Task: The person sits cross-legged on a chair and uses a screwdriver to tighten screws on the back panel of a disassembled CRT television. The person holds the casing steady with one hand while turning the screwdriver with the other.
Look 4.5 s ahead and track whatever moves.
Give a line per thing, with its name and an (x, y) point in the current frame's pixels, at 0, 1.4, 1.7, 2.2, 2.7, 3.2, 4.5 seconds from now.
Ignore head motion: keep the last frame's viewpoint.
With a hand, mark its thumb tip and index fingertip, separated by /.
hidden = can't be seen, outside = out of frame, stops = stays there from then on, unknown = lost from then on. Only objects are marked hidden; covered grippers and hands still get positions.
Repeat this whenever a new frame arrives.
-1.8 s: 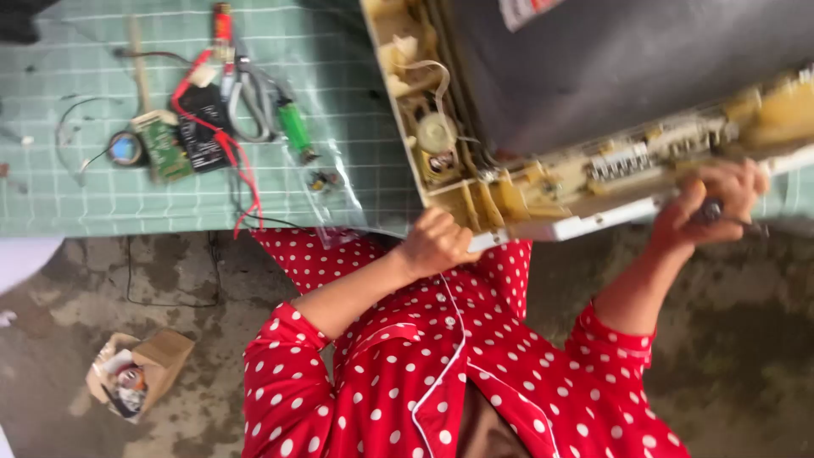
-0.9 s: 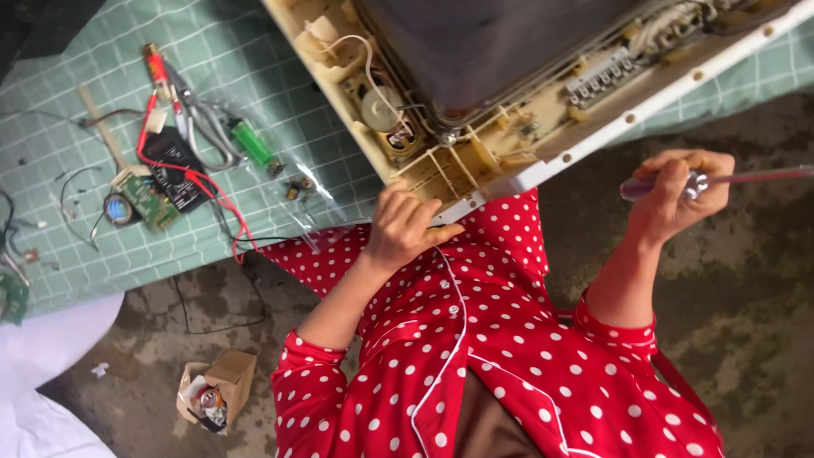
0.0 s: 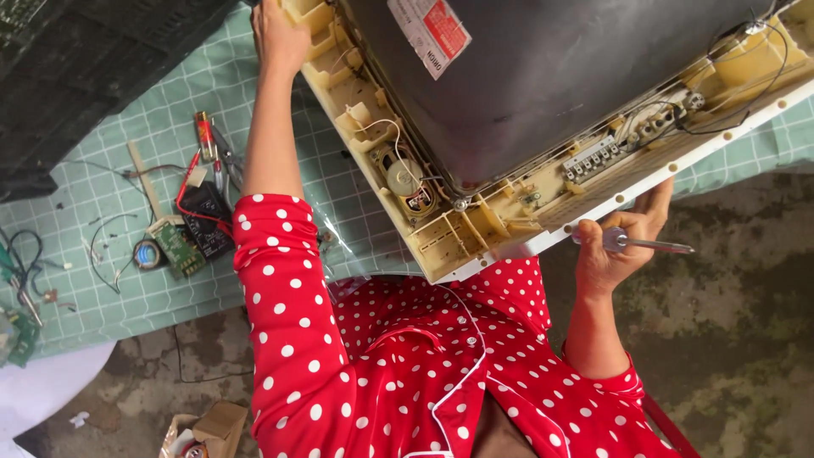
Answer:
opened CRT television with beige casing: (534, 83) (501, 146) (500, 145) (496, 135) (488, 145) (488, 140) (490, 151)
screwdriver with clear purple handle: (619, 239) (702, 208) (730, 186) (753, 169) (759, 185) (640, 279) (629, 262)
left hand: (297, 24)/outside (308, 99)/(276, 62) (323, 114)/(278, 82) (334, 117)/(282, 98) (338, 119)/(280, 103) (351, 147)/(314, 121) (471, 210)/(461, 185)
right hand: (589, 222)/(594, 234) (675, 182)/(677, 196) (696, 160)/(712, 181) (717, 149)/(731, 167) (752, 156)/(753, 151) (594, 270)/(623, 270) (659, 275)/(670, 271)

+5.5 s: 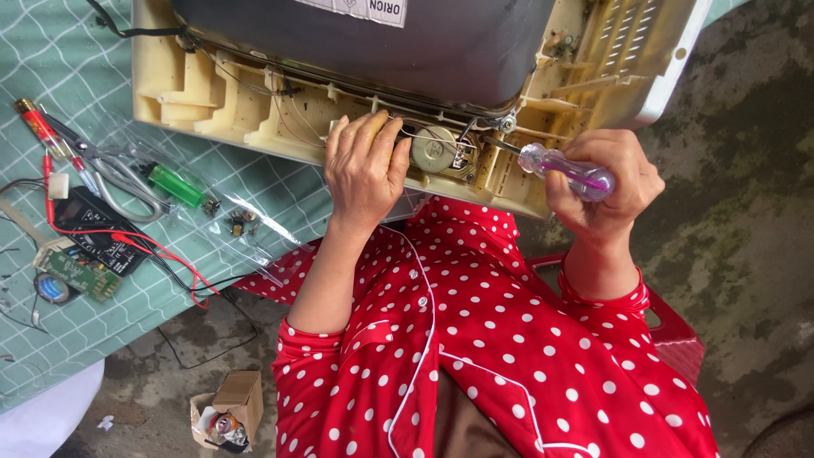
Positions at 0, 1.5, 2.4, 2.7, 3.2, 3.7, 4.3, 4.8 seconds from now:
screwdriver with clear purple handle: (553, 164) (557, 146) (535, 150) (531, 149) (536, 151) (540, 153) (502, 163) (502, 172)
left hand: (409, 141)/(399, 120) (410, 141)/(400, 122) (471, 158)/(456, 128) (511, 159)/(511, 118) (534, 176)/(520, 126) (533, 165)/(524, 128) (530, 161)/(509, 137) (540, 173)/(512, 141)
right hand: (543, 175)/(570, 156) (532, 173)/(541, 157) (515, 182)/(539, 128) (507, 191)/(542, 128) (516, 175)/(545, 124) (546, 190)/(553, 110) (790, 166)/(778, 141) (741, 188)/(739, 177)

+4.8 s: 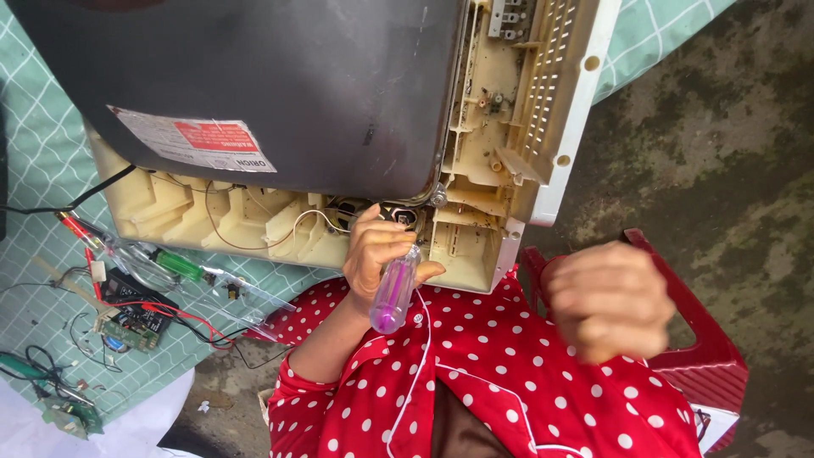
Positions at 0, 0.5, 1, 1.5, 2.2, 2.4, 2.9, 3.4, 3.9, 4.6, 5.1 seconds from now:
screwdriver with clear purple handle: (398, 280) (396, 295) (407, 312) (398, 317) (418, 304) (417, 300) (413, 291) (401, 285) (406, 263) (411, 261) (414, 259)
left hand: (444, 272)/(405, 249) (414, 278)/(413, 254) (418, 274)/(412, 249) (411, 337)/(419, 252) (427, 266)/(426, 243) (436, 291)/(423, 247) (426, 287)/(411, 247) (419, 286)/(406, 242) (423, 259)/(405, 230) (416, 270)/(399, 238) (432, 264)/(416, 237)
right hand: (591, 339)/(587, 328) (374, 339)/(372, 318) (386, 355)/(370, 311) (369, 341)/(377, 311) (388, 334)/(397, 336) (389, 323)/(396, 313) (388, 314)/(394, 295) (377, 313)/(381, 285) (383, 303)/(402, 252) (408, 280)/(430, 244) (407, 284)/(436, 246)

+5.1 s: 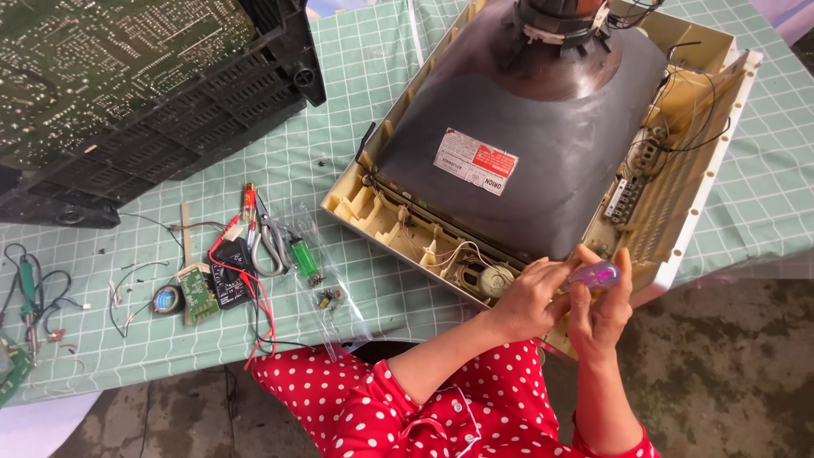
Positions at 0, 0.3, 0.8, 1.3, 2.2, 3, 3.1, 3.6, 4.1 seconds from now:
screwdriver with clear purple handle: (582, 276) (577, 278) (583, 282) (583, 287) (579, 288) (578, 285) (579, 291) (580, 294) (579, 287)
left hand: (581, 297)/(583, 267) (578, 295)/(573, 272) (578, 301)/(576, 272) (577, 303)/(576, 273) (578, 301)/(571, 274) (573, 299)/(567, 274) (575, 303)/(566, 278) (575, 304)/(566, 279) (580, 309)/(573, 267)
right hand: (579, 285)/(625, 250) (571, 283)/(597, 265) (572, 285)/(602, 265) (571, 290)/(604, 264) (568, 291)/(595, 266) (571, 287)/(598, 255) (564, 292)/(589, 265) (565, 296)/(589, 268) (572, 292)/(596, 262)

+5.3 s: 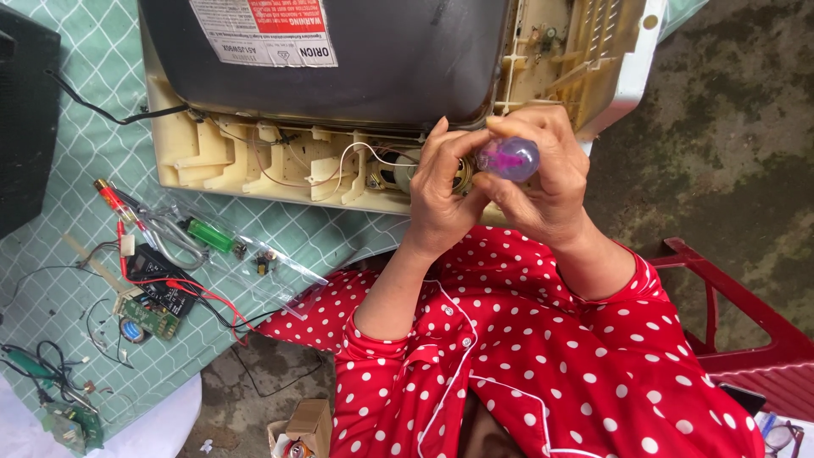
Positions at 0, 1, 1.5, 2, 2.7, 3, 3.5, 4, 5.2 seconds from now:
screwdriver with clear purple handle: (502, 158) (509, 149) (638, 163) (710, 163) (743, 181) (724, 192) (531, 196) (508, 194) (503, 194)
left hand: (504, 169)/(486, 131) (503, 170)/(480, 124) (498, 169)/(488, 137) (515, 166)/(512, 154) (512, 171)/(531, 159) (500, 160)/(511, 145) (438, 157)/(427, 133) (438, 151)/(433, 131) (438, 145)/(437, 131)
right hand: (477, 178)/(495, 120) (482, 171)/(508, 121) (634, 176)/(669, 135) (729, 186)/(773, 126) (802, 220)/outside (737, 230)/(789, 165) (506, 218)/(530, 176) (488, 214)/(503, 170) (486, 216)/(500, 173)

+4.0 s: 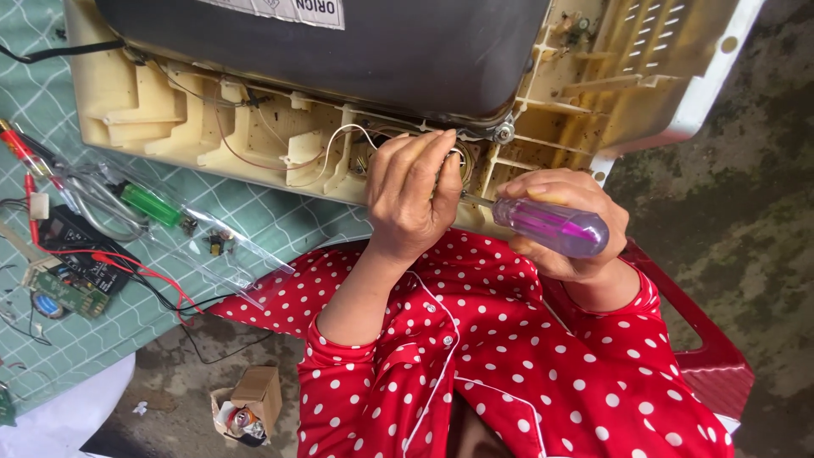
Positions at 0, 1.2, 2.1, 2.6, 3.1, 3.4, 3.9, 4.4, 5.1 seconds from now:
screwdriver with clear purple handle: (534, 221) (527, 220) (516, 230) (504, 239) (481, 248) (506, 267) (517, 287) (527, 261) (536, 265)
left hand: (456, 158)/(454, 134) (460, 152)/(459, 134) (464, 154)/(462, 134) (497, 268)/(495, 183) (504, 277)/(500, 243) (540, 294)/(536, 270) (555, 322)/(558, 279) (566, 269)/(546, 225) (578, 268)/(559, 233)
right hand: (507, 240)/(531, 193) (503, 240)/(528, 197) (482, 249)/(494, 201) (479, 245)/(479, 204) (484, 249)/(475, 193) (489, 270)/(471, 205) (483, 290)/(468, 221) (478, 327)/(458, 260) (474, 310)/(458, 248)

